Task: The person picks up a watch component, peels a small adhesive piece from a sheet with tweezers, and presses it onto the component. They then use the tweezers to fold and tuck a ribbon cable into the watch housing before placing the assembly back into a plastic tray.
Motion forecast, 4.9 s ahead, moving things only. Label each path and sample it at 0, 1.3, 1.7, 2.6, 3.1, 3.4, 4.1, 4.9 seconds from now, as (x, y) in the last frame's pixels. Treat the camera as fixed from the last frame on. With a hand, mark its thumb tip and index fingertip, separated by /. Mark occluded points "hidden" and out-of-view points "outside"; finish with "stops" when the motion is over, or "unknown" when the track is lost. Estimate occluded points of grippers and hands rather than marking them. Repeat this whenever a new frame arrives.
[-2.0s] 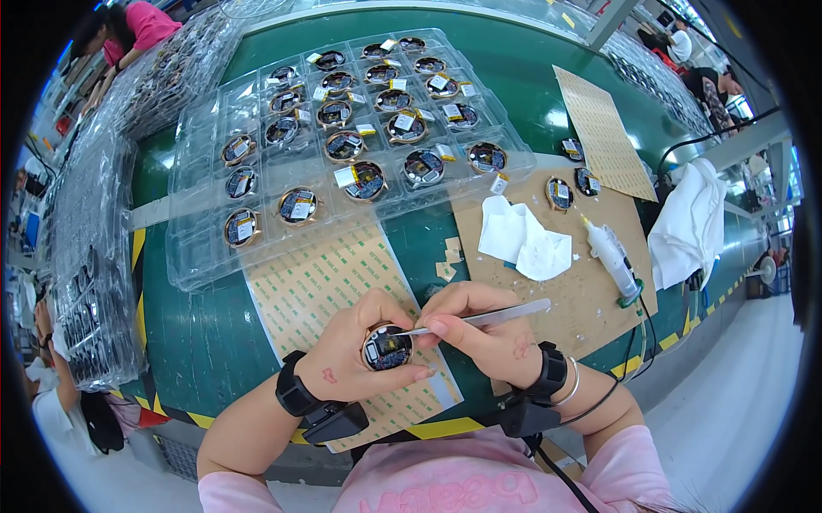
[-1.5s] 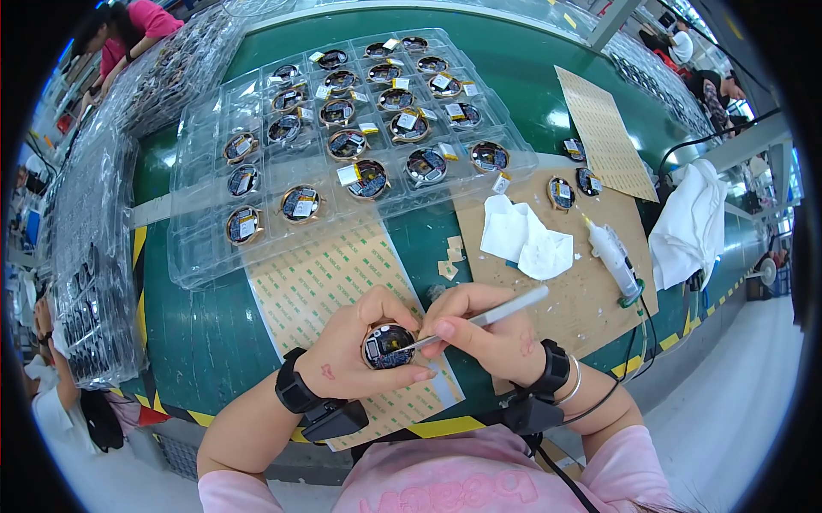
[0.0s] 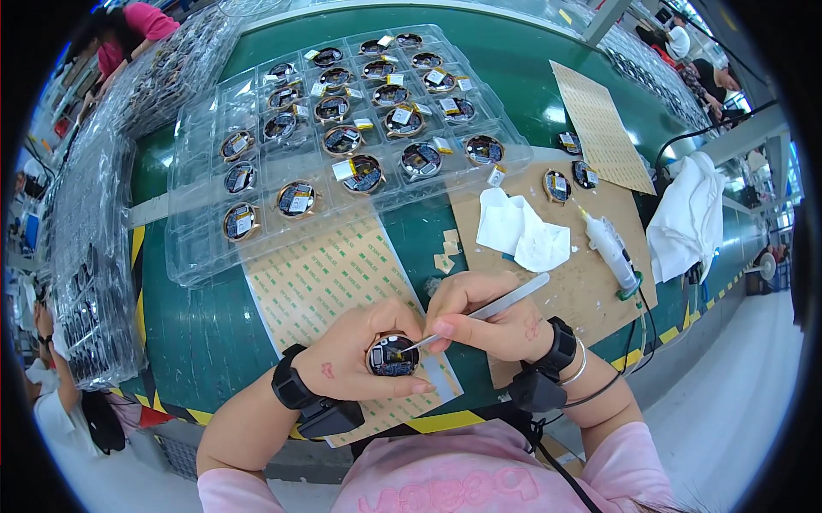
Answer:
metal tweezers: (478, 314) (482, 334) (474, 378) (471, 384) (468, 386) (470, 388) (466, 386) (460, 391)
left hand: (425, 392)/(415, 342) (418, 383)/(412, 336) (414, 376)/(412, 333) stops
right hand: (437, 330)/(446, 335) (444, 345)/(444, 337) (429, 378)/(435, 364) (429, 380)/(437, 369) (431, 382)/(435, 369) (434, 384)/(436, 370) (430, 386)/(432, 373) (427, 389)/(428, 380)

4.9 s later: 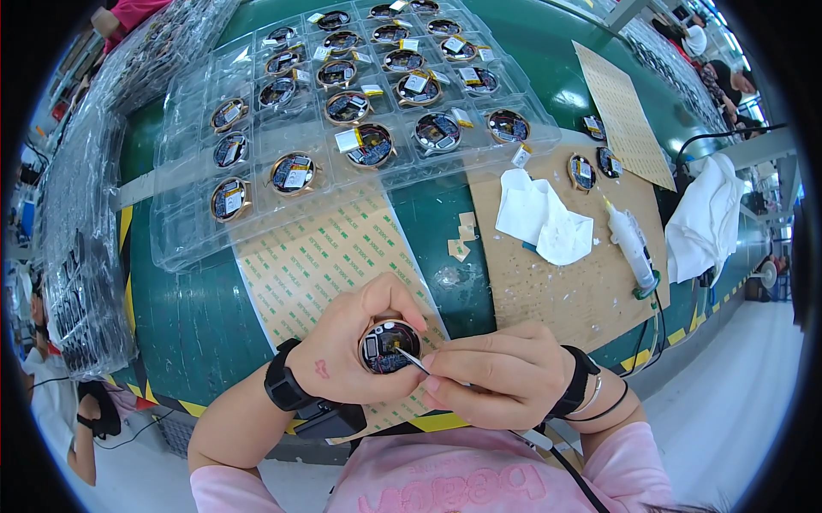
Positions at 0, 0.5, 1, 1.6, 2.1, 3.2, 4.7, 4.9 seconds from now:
left hand: (417, 378)/(414, 328) (414, 382)/(412, 330) (417, 385)/(413, 332) (416, 384)/(417, 335) (421, 385)/(418, 337) (422, 388)/(422, 343) (416, 388)/(419, 339) (414, 387)/(417, 337)

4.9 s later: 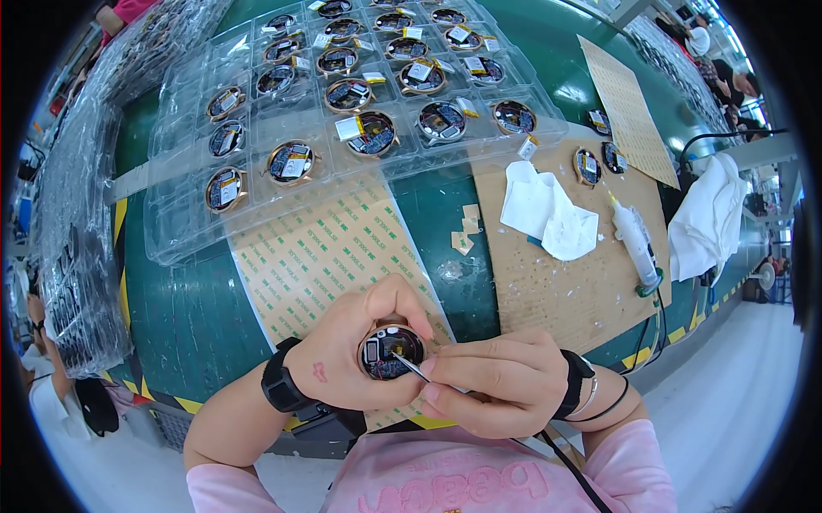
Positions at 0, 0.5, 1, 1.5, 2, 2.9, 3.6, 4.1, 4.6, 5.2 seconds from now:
round rose-gold watch housing: (392, 351) (393, 352) (394, 352) (392, 348) (393, 347) (404, 343) (407, 344) (406, 341) (396, 326) (384, 308)
metal tweezers: (469, 394) (479, 397) (476, 396) (464, 399) (470, 394) (448, 390) (441, 391) (450, 375) (495, 286) (499, 301)
right hand: (433, 395)/(432, 392) (441, 396)/(444, 387) (437, 392)/(437, 384) (429, 394)/(431, 390) (439, 394)/(442, 382) (423, 348)/(422, 335) (428, 350)/(432, 345) (430, 335)/(442, 337) (485, 268)/(492, 264) (472, 291)/(474, 281)

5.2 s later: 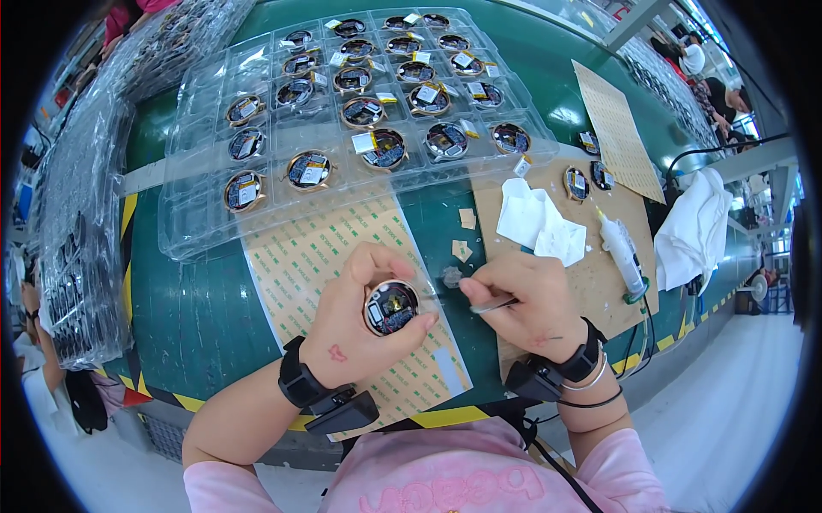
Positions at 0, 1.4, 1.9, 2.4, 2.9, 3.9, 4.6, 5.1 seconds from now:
round rose-gold watch housing: (390, 308) (382, 257) (390, 264) (392, 267) (395, 275) (403, 292) (409, 294) (411, 301)
metal tweezers: (496, 304) (509, 386) (498, 385) (523, 341) (545, 315) (533, 315) (534, 347) (491, 362)
small tan adhesive square: hidden (445, 343) (445, 343) (447, 329) (467, 312) (455, 316) (450, 309) (418, 302)
left hand: (427, 322)/(404, 273) (412, 272)/(403, 225) (417, 280)/(412, 235) (415, 286)/(414, 240) (418, 291)/(407, 246) (440, 330)/(424, 263) (431, 320)/(432, 270) (414, 325)/(446, 271)
right hand: (471, 295)/(474, 284) (479, 382)/(479, 368) (481, 378)/(477, 370) (491, 349)/(493, 337) (535, 310)/(529, 305) (528, 304)/(520, 306) (517, 345)/(522, 328) (474, 352)/(464, 345)

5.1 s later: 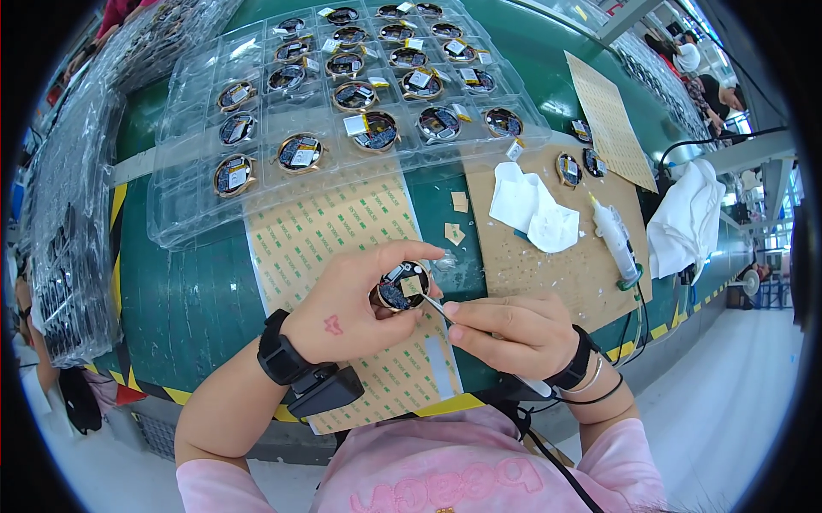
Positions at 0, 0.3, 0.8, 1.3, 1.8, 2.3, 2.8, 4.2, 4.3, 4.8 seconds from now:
round rose-gold watch housing: (403, 286) (402, 289) (400, 291) (400, 294) (411, 292) (418, 273) (408, 264) (408, 298) stops
metal tweezers: (485, 348) (484, 345) (480, 345) (482, 345) (479, 353) (509, 342) (545, 236) (500, 306) (500, 305) (502, 290)
left hand: (407, 311)/(439, 255) (406, 315)/(440, 259) (402, 316)/(437, 262) (402, 317)/(437, 267) (398, 288)/(434, 267) (416, 272)/(434, 250) (412, 266)/(420, 241) (421, 323)/(427, 275) stops
right hand: (468, 338)/(458, 330) (464, 336)/(455, 329) (461, 335)/(456, 329) (464, 337)/(455, 329) (468, 346)/(453, 338) (476, 339)/(476, 328) (525, 226)/(527, 222) (445, 309)/(449, 293) stops

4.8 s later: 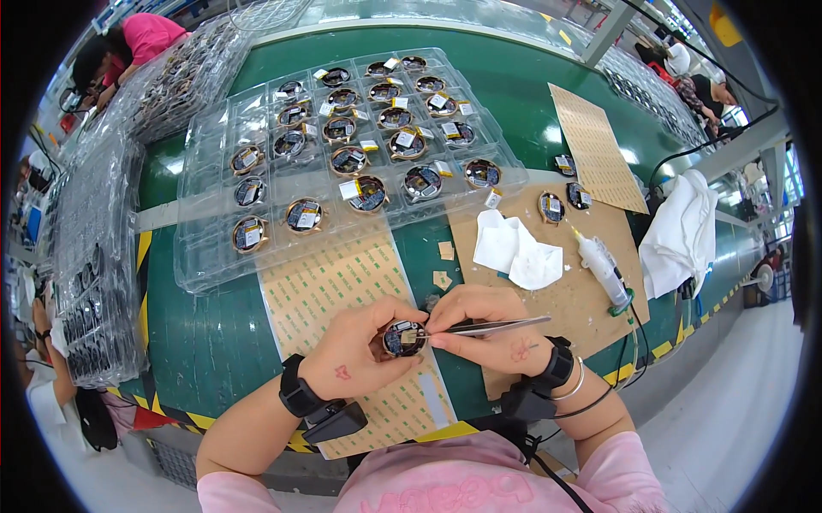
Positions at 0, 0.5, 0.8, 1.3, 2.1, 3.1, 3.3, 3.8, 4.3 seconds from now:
metal tweezers: (485, 327) (487, 331) (487, 333) (485, 344) (486, 351) (486, 352) (477, 361) stops
right hand: (437, 346)/(436, 335) (438, 340)/(443, 333) (439, 343)/(443, 335) (437, 342)/(443, 334) (440, 344)/(445, 337) (438, 355)/(439, 346) stops

